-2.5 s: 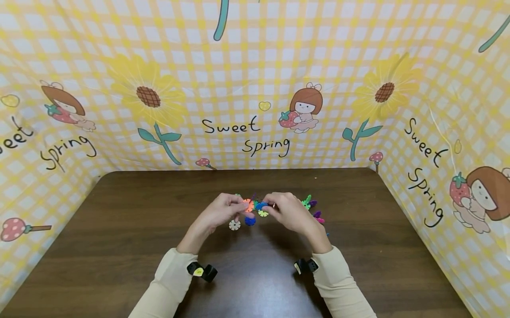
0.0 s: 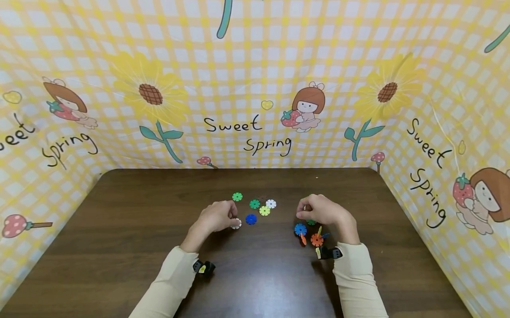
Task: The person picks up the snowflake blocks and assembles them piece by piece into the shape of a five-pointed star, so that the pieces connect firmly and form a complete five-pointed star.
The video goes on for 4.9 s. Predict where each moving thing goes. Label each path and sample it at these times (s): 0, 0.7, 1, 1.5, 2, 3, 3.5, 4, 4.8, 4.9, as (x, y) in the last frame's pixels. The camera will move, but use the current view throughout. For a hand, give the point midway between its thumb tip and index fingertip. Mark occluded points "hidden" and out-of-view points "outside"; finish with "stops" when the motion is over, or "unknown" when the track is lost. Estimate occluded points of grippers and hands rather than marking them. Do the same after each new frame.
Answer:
white snowflake disc: (237, 223) (236, 225) (239, 222) (246, 217) (244, 214) (245, 209) stops
yellow snowflake disc: (265, 210) (264, 213) (264, 219) (258, 227) (259, 230) (254, 208) (254, 208) (255, 206) (254, 203) (254, 202)
left hand: (230, 219) (229, 224) (235, 219) (239, 215) (236, 212) (237, 208) (239, 208) (240, 207) stops
right hand: (288, 215) (253, 215) (256, 218) (255, 218) (249, 229) (247, 210) (247, 212) (252, 217) (250, 211) (249, 210)

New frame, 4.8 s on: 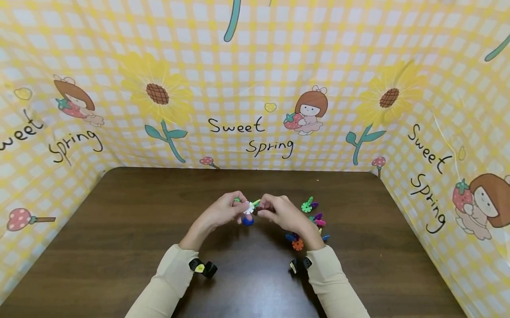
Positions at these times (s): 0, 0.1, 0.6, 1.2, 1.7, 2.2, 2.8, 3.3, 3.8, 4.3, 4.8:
white snowflake disc: (249, 208) (249, 207) (249, 206) (246, 204) (243, 201) (241, 202) (239, 200) (240, 200) (244, 204) (241, 211) (239, 208)
dark blue snowflake disc: (248, 221) (248, 221) (248, 221) (248, 221) (248, 221) (251, 231) (258, 208) stops
brown snowflake disc: (258, 209) (258, 208) (257, 205) (253, 204) (251, 203) (248, 206) (244, 210) (244, 210) hidden hidden hidden
left hand: (240, 204) (240, 204) (239, 206) (239, 204) (234, 203) (234, 202) (232, 201) (232, 201) (236, 207) (247, 215) (246, 211)
right hand: (252, 211) (251, 210) (250, 207) (244, 205) (240, 220) (240, 228) (251, 211) (252, 210) (253, 209) (253, 213) (274, 232)

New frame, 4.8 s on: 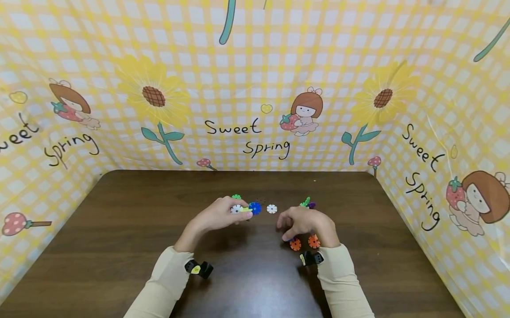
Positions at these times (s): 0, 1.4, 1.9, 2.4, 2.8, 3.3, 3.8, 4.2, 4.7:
orange, blue and purple snowflake cluster: (295, 242) (263, 199) (260, 198) (264, 197) (263, 197) (264, 199) (262, 201) (255, 205) (251, 204)
dark blue snowflake disc: (254, 208) (249, 208) (249, 208) (249, 207) (250, 207) (251, 207) (250, 208) (247, 214) (243, 218)
right hand: (272, 232) (255, 196) (251, 194) (256, 190) (253, 197) (255, 200) (253, 201) (249, 202) (257, 207)

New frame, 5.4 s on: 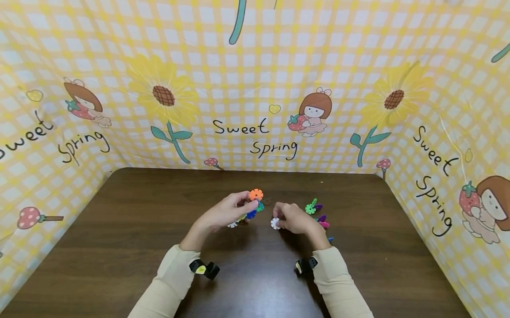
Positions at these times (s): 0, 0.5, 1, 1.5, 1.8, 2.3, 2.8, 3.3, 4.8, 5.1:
orange, blue and purple snowflake cluster: (257, 199) (255, 198) (254, 198) (254, 199) (253, 201) (250, 206) (250, 206) (248, 205) stops
white snowflake disc: (233, 223) (243, 229) (252, 229) (256, 226) (258, 231) (264, 233) (260, 233) (261, 228) (248, 233) (248, 233)
yellow snowflake disc: (241, 218) (248, 221) (255, 221) (260, 219) (260, 223) (265, 226) (261, 226) (262, 221) (249, 225) (249, 225)
dark blue snowflake disc: (251, 214) (255, 214) (257, 212) (260, 211) (260, 214) (261, 217) (259, 218) (259, 215) (250, 218) (250, 217)
white snowflake disc: (276, 223) (266, 210) (266, 205) (268, 203) (266, 204) (265, 204) (264, 206) (263, 204) (256, 204) (256, 206)
light green and purple snowflake cluster: (313, 207) (313, 207) (313, 207) (313, 207) (313, 207) (310, 206) (308, 206) (288, 203) (267, 194) (267, 196)
right hand: (267, 219) (259, 211) (260, 206) (259, 200) (258, 199) (284, 198) (298, 204) (274, 198) (260, 192) (261, 195)

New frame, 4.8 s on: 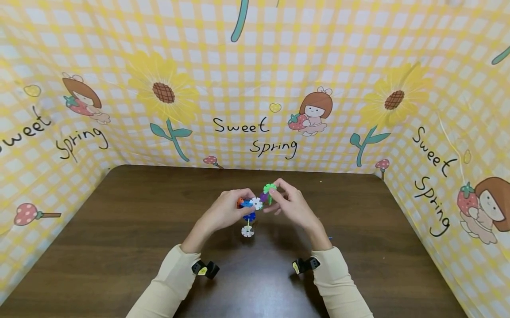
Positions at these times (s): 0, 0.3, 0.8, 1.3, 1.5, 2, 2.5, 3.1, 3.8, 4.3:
orange, blue and purple snowflake cluster: (243, 203) (245, 205) (242, 203) (240, 208) (239, 210) (237, 216) stops
white snowflake disc: (248, 231) (248, 232) (250, 232) (254, 244) (248, 242) (250, 239) (251, 237) (249, 238) (249, 235) (261, 232)
yellow snowflake disc: (249, 223) (248, 224) (250, 224) (252, 234) (245, 232) (246, 230) (247, 229) (244, 228) (245, 225) (255, 224)
white snowflake disc: (256, 203) (256, 205) (254, 203) (249, 208) (245, 207) (245, 207) (244, 205) (244, 205) (242, 202) (247, 204)
light green and purple snowflake cluster: (268, 193) (268, 195) (265, 193) (260, 196) (256, 194) (252, 190) (250, 188) (252, 188) (248, 184) (249, 185)
dark green snowflake disc: hidden hidden hidden hidden (259, 206) (266, 217) (272, 217) (280, 217) (260, 200) (261, 198)
left hand: (248, 205) (248, 206) (247, 205) (250, 203) (248, 200) (245, 196) (243, 193) stops
right hand: (260, 191) (261, 194) (258, 192) (255, 192) (252, 198) (253, 217) (266, 223) (268, 218) (252, 202) (254, 202)

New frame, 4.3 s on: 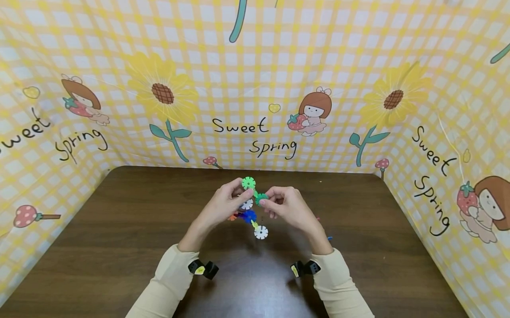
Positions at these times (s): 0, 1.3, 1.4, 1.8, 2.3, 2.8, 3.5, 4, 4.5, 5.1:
orange, blue and purple snowflake cluster: (236, 216) (257, 229) (257, 229) (254, 229) (247, 233) (246, 233) (242, 236) (237, 231) (234, 232) (227, 217)
white snowflake disc: (261, 232) (286, 216) (285, 216) (283, 219) (280, 229) (279, 231) (275, 234) (268, 221) (268, 224) hidden
yellow snowflake disc: (255, 224) (278, 218) (277, 217) (275, 220) (271, 227) (270, 230) (266, 232) (260, 221) (259, 223) hidden
dark blue snowflake disc: (249, 216) (268, 217) (268, 218) (266, 219) (261, 224) (260, 226) (256, 228) (251, 220) (249, 221) hidden
white snowflake disc: (247, 204) (257, 215) (257, 214) (254, 215) (249, 217) (248, 219) (244, 221) (239, 214) (236, 213) hidden
light green and purple snowflake cluster: (249, 185) (245, 202) (245, 202) (243, 201) (241, 201) (242, 202) (239, 205) (230, 198) (227, 194) (223, 231)
dark green snowflake disc: (261, 199) (263, 200) (263, 200) (261, 201) (256, 202) (256, 204) (251, 206) (243, 196) (239, 193) (236, 237)
green, pink and purple snowflake cluster: (312, 222) (312, 222) (308, 224) (302, 215) (283, 194) (272, 197) (264, 199) (256, 189) (254, 186) (250, 239)
brown snowflake disc: hidden hidden hidden hidden hidden hidden hidden hidden (266, 206) (281, 215)
left hand: (245, 190) (251, 202) (251, 203) (248, 202) (247, 206) (249, 207) (244, 211) (239, 202) (237, 197) (237, 194)
right hand: (253, 202) (289, 211) (292, 215) (289, 208) (275, 192) (265, 196) (257, 199) (254, 201) (263, 210) (271, 214)

